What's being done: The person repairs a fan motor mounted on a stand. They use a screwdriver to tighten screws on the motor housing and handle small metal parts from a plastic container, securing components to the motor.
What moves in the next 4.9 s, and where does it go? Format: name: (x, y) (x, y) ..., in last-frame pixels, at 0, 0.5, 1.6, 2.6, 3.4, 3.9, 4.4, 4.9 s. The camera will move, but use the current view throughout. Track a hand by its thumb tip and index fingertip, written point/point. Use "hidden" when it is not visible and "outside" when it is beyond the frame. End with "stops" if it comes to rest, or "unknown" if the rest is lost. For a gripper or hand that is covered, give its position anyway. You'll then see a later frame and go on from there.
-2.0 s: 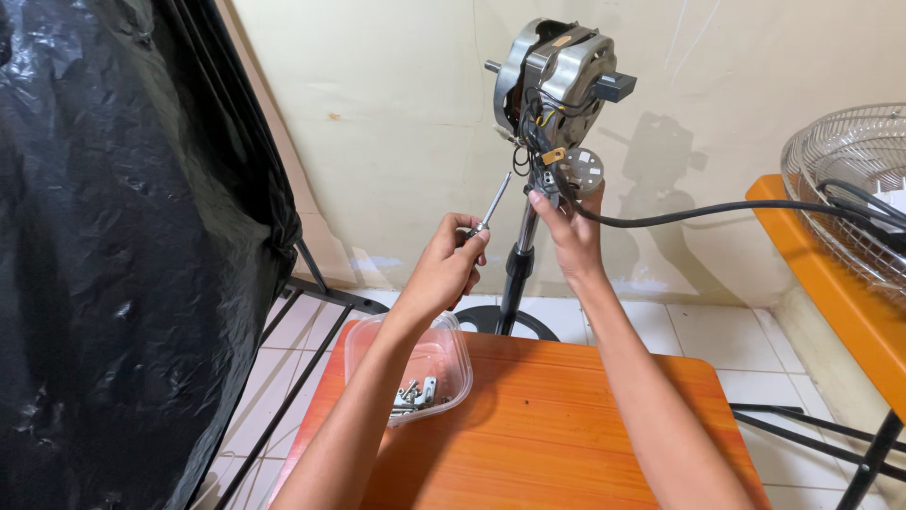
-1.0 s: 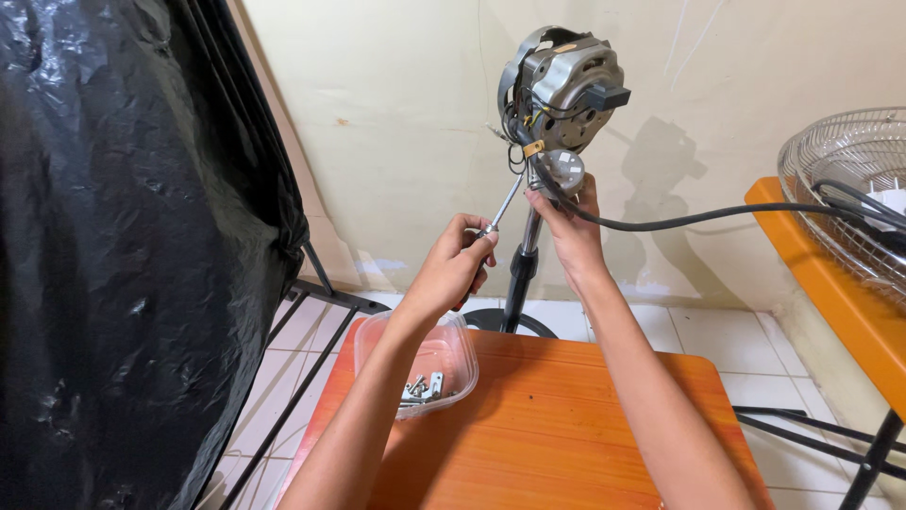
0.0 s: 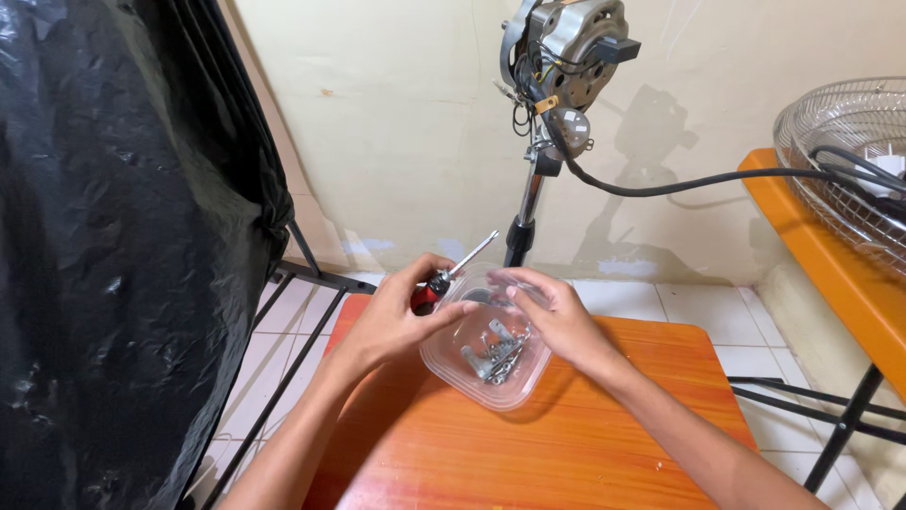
red and black screwdriver: (442, 282) (438, 294) (431, 302) (444, 311) (451, 330) (450, 349) (423, 345) (432, 432)
clear plastic container of hardware: (488, 343) (495, 332) (487, 329) (506, 361) (508, 387) (514, 399) stops
left hand: (469, 308)/(455, 276) (460, 300)/(455, 291) (460, 304)/(451, 302) (473, 312)/(466, 301) (469, 324)/(474, 334) (462, 330)/(482, 351) (446, 330)/(430, 342) (437, 416)/(428, 384)
right hand: (510, 291)/(492, 275) (523, 304)/(514, 292) (517, 312)/(521, 310) (536, 330)/(507, 324) (537, 307)/(546, 323) (539, 311)/(550, 327) (539, 308)/(544, 317) (558, 291)/(550, 282)

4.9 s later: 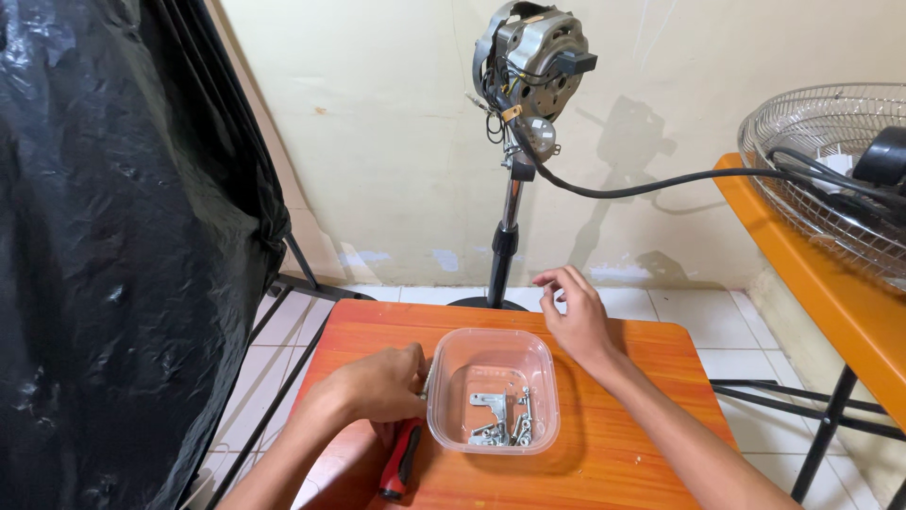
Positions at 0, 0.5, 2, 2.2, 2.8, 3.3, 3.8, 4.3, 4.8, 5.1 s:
metal fan motor: (531, 64) (531, 64) (541, 77) (541, 77) (547, 82) stops
left hand: (425, 409)/(418, 380) (440, 348)/(414, 321) (502, 54)/(544, 9) (513, 73)/(547, 23) (546, 63)/(550, 21) (491, 45)/(527, 11) (484, 221)/(516, 200) (475, 373)/(488, 360) (478, 409)/(471, 392) (479, 402)/(473, 381)
right hand: (543, 290)/(535, 281) (597, 171)/(597, 160) (588, 146)/(599, 121) (598, 144)/(606, 123) (566, 162)/(619, 81) (577, 166)/(615, 91) (529, 194)/(525, 158) (513, 374)/(510, 360) (526, 373)/(510, 367) (528, 371)/(514, 360)

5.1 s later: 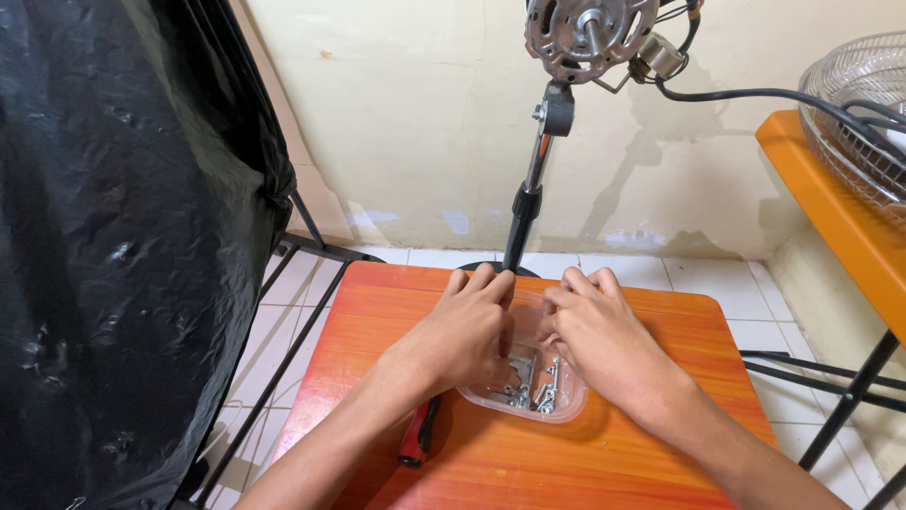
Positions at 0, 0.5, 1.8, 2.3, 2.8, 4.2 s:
clear plastic container of hardware: (524, 361) (525, 370) (514, 335) (534, 384) stops
silver bolt: hidden (520, 321) (501, 284) (510, 313) (511, 296) (625, 33)
left hand: (503, 381)/(496, 359) (512, 334)/(504, 311) (494, 295)/(488, 283) (505, 325)/(497, 317) (509, 307)/(506, 293) (589, 49)/outside
right hand: (553, 349)/(538, 337) (562, 326)/(536, 317) (515, 365)/(515, 347) (545, 315)/(546, 304) (552, 301)/(543, 280) (645, 48)/(640, 29)

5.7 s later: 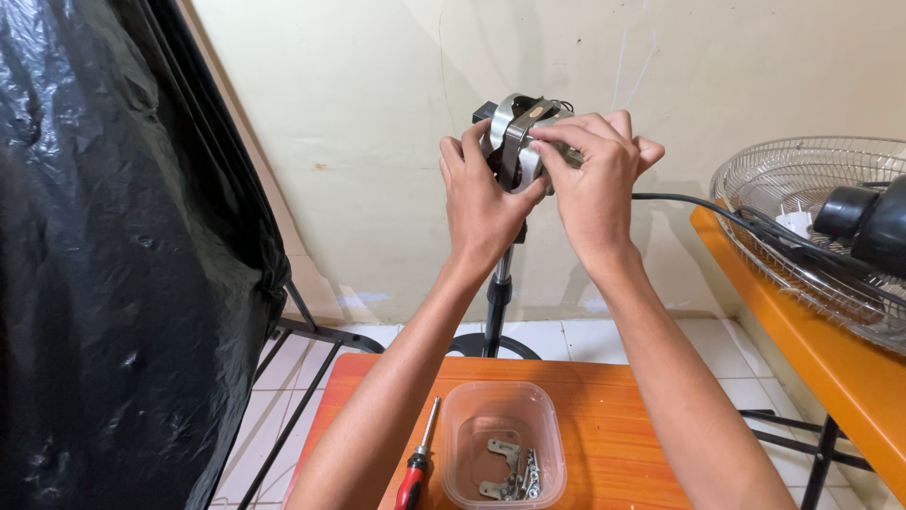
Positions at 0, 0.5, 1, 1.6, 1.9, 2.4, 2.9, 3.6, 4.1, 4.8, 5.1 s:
silver bolt: (529, 137) (530, 137) (530, 138) (549, 136) (548, 137) (557, 136) hidden hidden hidden hidden hidden
small silver nut: hidden hidden hidden hidden hidden hidden (544, 174) (477, 209) (487, 139) (496, 130) (501, 129)
left hand: (546, 180)/(484, 121) (548, 173)/(484, 126) (544, 161)/(485, 128) (561, 175)/(494, 134) (551, 171)/(496, 137) (546, 182)/(492, 136) (531, 196)/(528, 151) (472, 219)/(468, 203) (485, 145)/(483, 127) (489, 134)/(481, 132) (493, 135)/(488, 131)
right hand: (530, 146)/(534, 136) (528, 144)/(535, 127) (536, 145)/(535, 138) (555, 144)/(567, 143) (552, 145)/(562, 143) (566, 143)/(574, 123) (551, 180)/(548, 148) (492, 213)/(492, 189) (512, 200)/(531, 145) (512, 187)/(536, 134) (538, 178)/(553, 132)

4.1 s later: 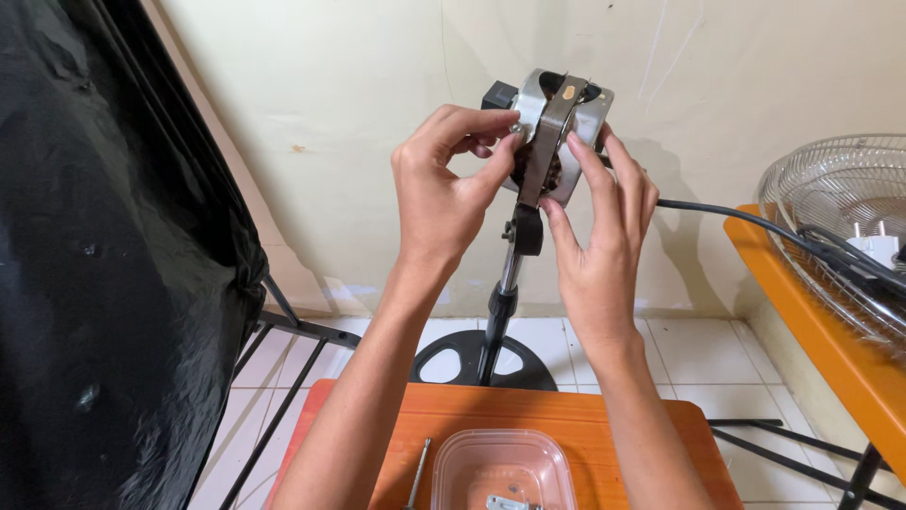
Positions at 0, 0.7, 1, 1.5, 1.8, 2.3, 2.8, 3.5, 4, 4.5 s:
small silver nut: (517, 129) (528, 117) (535, 115) (578, 110) (565, 109) (558, 96) (557, 86) (509, 95) (530, 91) (550, 87)
left hand: (514, 136)/(512, 112) (519, 121)/(509, 119) (524, 123)/(517, 117) (569, 120)/(563, 107) (565, 116)/(555, 109) (559, 96)/(546, 94) (551, 88)/(543, 91) (504, 98)/(490, 107) (527, 95)/(529, 75) (549, 88)/(542, 70)
right hand: (542, 205)/(574, 138) (541, 187)/(578, 123) (571, 176)/(597, 119) (583, 181)/(605, 126) (584, 184)/(604, 129) (565, 189)/(635, 119) (531, 180)/(624, 122) (552, 187)/(614, 115) stops

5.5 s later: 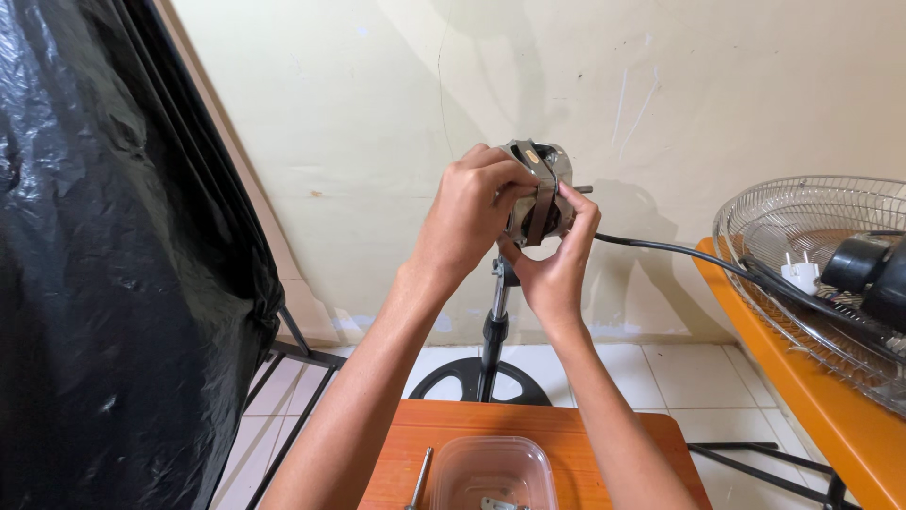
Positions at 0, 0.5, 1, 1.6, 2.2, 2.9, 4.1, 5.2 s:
left hand: (523, 189)/(532, 176) (523, 183)/(527, 161) (518, 180)/(520, 159) (501, 180)/(500, 154) (511, 167)/(506, 143) (506, 170)/(497, 143) (486, 166)/(489, 155) (505, 164)/(500, 158)
right hand: (495, 236)/(559, 186) (490, 236)/(554, 187) (488, 233)/(551, 185) (489, 224)/(553, 187) (550, 181)/(553, 175) (562, 181)/(561, 169) (579, 166)/(563, 140) (559, 180)/(555, 167)

